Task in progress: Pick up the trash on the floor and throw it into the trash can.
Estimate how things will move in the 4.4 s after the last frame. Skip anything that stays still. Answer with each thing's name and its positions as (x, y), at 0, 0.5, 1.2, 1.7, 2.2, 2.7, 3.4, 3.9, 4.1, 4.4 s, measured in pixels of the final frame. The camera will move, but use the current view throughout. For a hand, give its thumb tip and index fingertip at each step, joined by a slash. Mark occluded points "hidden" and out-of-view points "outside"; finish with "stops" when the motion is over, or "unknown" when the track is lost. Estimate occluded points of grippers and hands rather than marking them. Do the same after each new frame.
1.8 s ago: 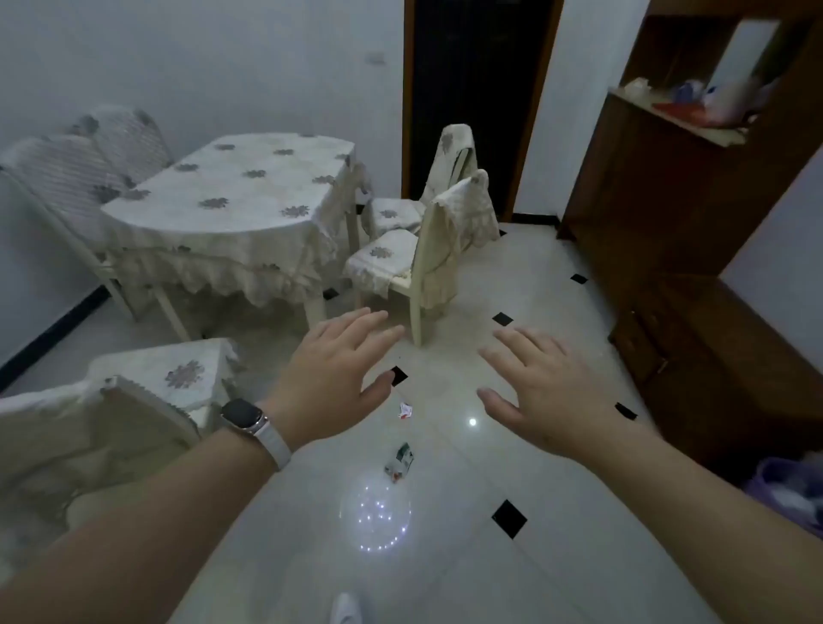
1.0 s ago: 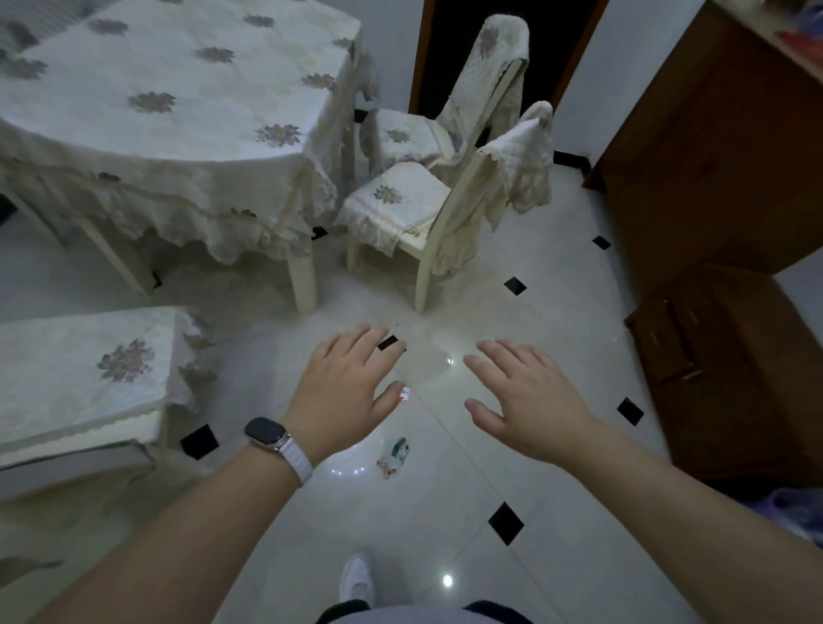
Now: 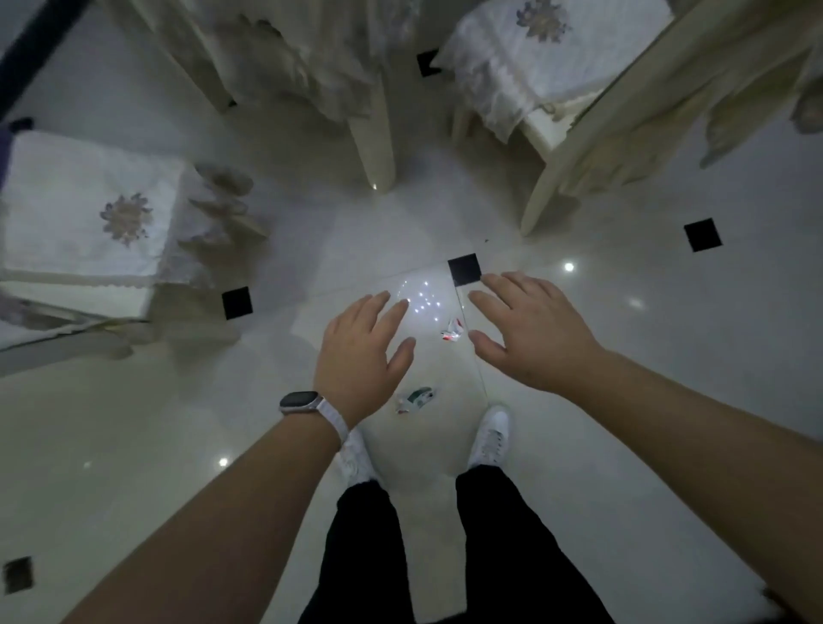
green and white plastic wrapper: (415, 400) (415, 400) (427, 398) (419, 363) (392, 339) (237, 313) outside outside outside outside
crumpled red and white wrapper: (451, 332) (451, 332) (451, 332) (445, 332) (423, 309) (324, 305) (59, 258) outside outside outside
left hand: (407, 339)/(398, 308) (416, 360)/(410, 348) (423, 398)/(416, 392) (415, 361)/(416, 363) (384, 333)/(386, 333) (226, 313)/(229, 318) outside outside outside outside
right hand: (479, 331)/(482, 300) (454, 332)/(459, 316) (451, 340)/(461, 318) (449, 333)/(453, 334) (428, 314)/(432, 318) (338, 311)/(345, 317) (92, 273)/(107, 289) outside outside outside

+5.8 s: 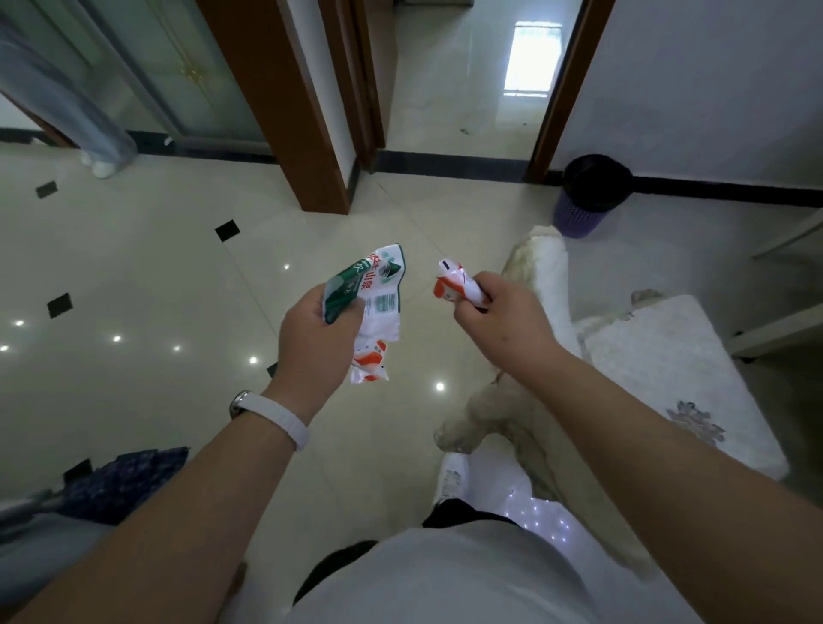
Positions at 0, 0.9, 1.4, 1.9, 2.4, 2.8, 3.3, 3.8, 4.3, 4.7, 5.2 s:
green and white plastic wrapper: (372, 304) (334, 53) (405, 8) outside outside outside (634, 65) (603, 159) (608, 172) stops
crumpled red and white wrapper: (458, 284) (437, 107) (493, 59) (624, 7) (674, 20) (684, 6) (655, 99) (612, 186) (589, 190) stops
left hand: (353, 298)/(363, 287) (333, 55)/(335, 41) (403, 6)/outside outside outside outside (631, 60)/(635, 62) (597, 158)/(604, 157) (605, 155)/(607, 156) (674, 76)/(679, 79) outside
right hand: (467, 303)/(479, 314) (422, 103)/(421, 111) (484, 57)/(480, 55) outside (672, 14)/(673, 14) (685, 4)/outside (657, 96)/(661, 91) (615, 184)/(616, 185) (620, 175)/(626, 180) (688, 99)/(698, 105) outside

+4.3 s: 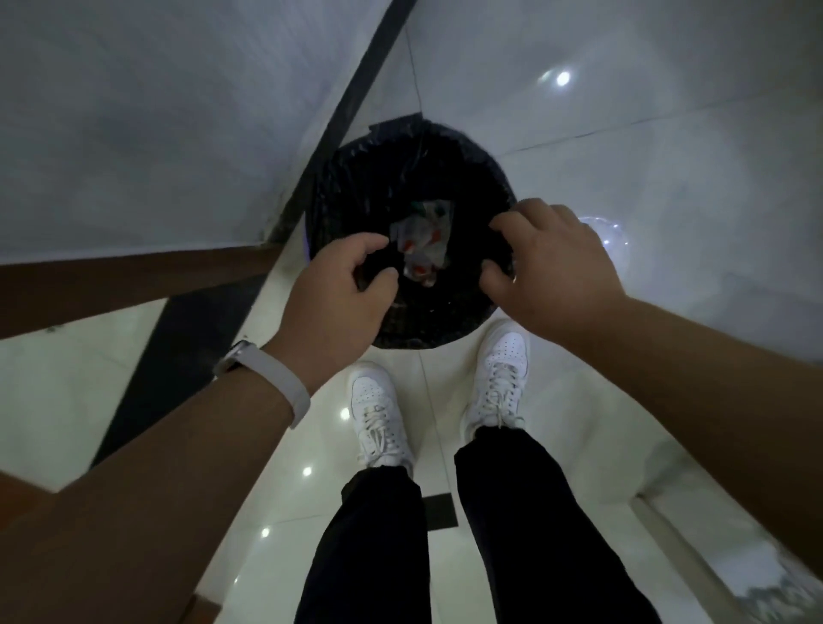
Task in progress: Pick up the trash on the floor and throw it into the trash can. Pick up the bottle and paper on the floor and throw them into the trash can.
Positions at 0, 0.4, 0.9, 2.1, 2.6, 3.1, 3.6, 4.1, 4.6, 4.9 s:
right hand: (490, 265)/(501, 232) outside unknown

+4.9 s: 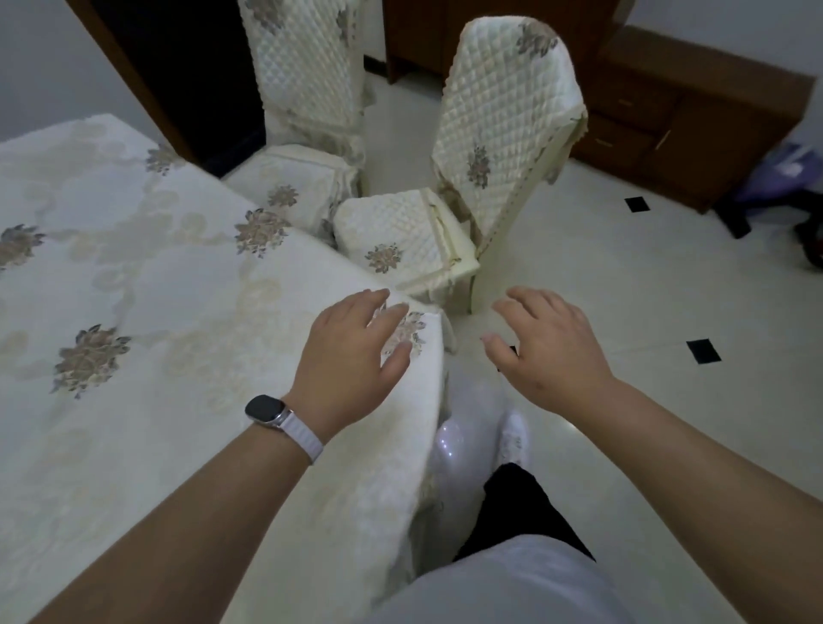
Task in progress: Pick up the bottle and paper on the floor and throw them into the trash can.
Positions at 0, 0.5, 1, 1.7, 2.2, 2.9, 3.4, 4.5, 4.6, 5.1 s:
left hand: (400, 342)/(395, 311) (593, 165)/(583, 147) (692, 75)/(682, 64) outside outside outside outside outside outside outside
right hand: (491, 334)/(499, 311) (667, 142)/(656, 140) (759, 64)/(751, 68) outside outside outside outside outside outside outside

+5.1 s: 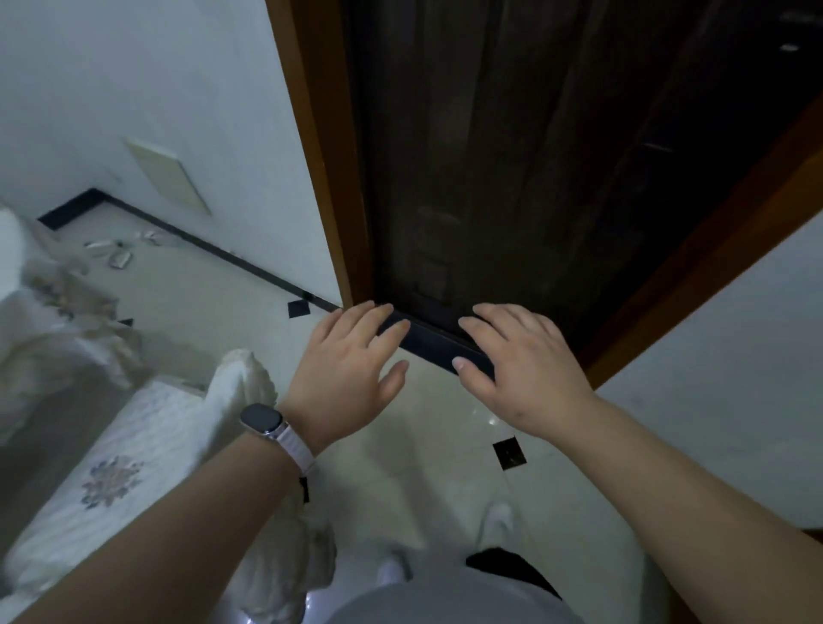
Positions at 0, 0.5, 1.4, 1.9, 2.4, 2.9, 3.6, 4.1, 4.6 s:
left hand: (401, 361)/(397, 325) (388, 223)/(371, 201) (182, 169)/(166, 161) (97, 155)/(79, 154) (4, 118)/outside outside outside outside outside
right hand: (459, 358)/(465, 326) (439, 200)/(427, 187) (229, 123)/(230, 122) (118, 107)/(119, 109) (31, 90)/(31, 97) outside outside outside outside

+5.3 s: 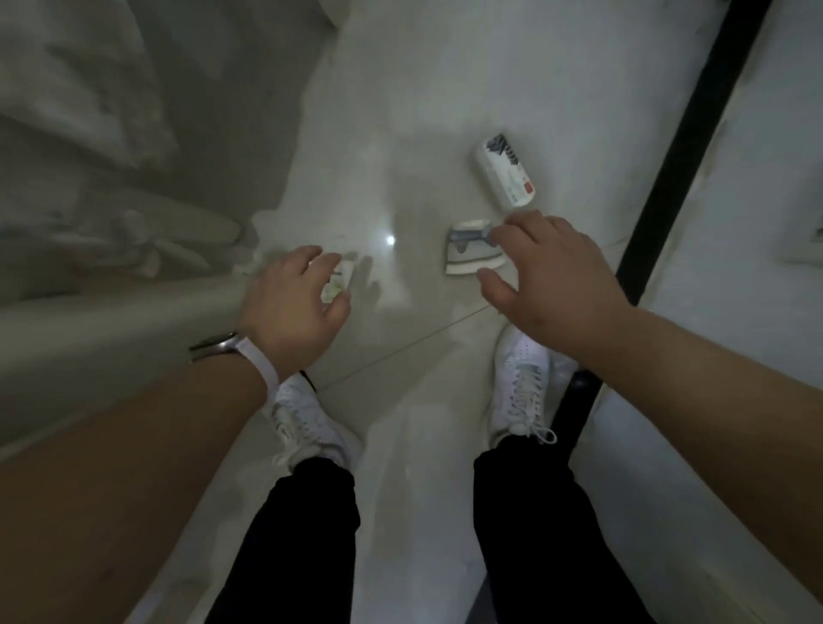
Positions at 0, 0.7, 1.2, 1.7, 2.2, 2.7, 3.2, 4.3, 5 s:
crushed white and green paper cup: (338, 279) (339, 281) (351, 278) (380, 185) hidden hidden hidden hidden hidden
crushed grey-blue paper cup: (472, 248) (464, 255) (446, 252) (534, 167) hidden hidden hidden hidden hidden
left hand: (343, 293)/(330, 262) (352, 301)/(331, 265) (349, 276)/(334, 274) (364, 192)/(359, 204) unknown
right hand: (484, 270)/(493, 240) (471, 267)/(476, 229) (446, 253)/(453, 240) (543, 168)/(545, 128) unknown

